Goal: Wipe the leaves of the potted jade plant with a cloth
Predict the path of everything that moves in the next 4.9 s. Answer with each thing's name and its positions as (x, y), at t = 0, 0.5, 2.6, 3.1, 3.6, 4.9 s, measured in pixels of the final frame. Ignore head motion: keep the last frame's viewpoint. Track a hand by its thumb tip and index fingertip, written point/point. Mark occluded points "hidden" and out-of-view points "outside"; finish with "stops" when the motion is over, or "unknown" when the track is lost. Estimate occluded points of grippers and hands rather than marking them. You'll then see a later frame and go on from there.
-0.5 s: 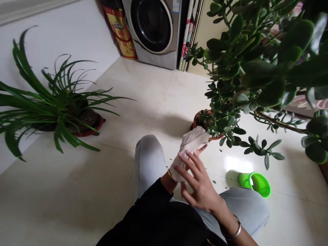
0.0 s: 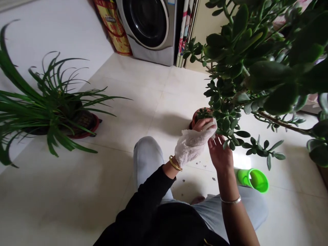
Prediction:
thin white cloth: (194, 147) (198, 144) (198, 152) (200, 148) (201, 144) (199, 146)
right hand: (225, 138)/(221, 137) (222, 137)/(228, 136) (222, 134)/(221, 136) (220, 139)/(219, 136) stops

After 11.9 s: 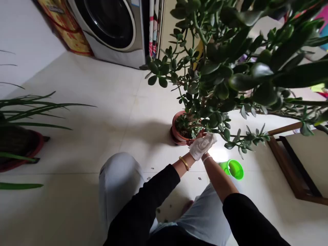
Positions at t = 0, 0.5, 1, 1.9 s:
right hand: (200, 133)/(199, 131) (206, 141)/(206, 140) (212, 136)/(212, 136) (206, 143)/(204, 142)

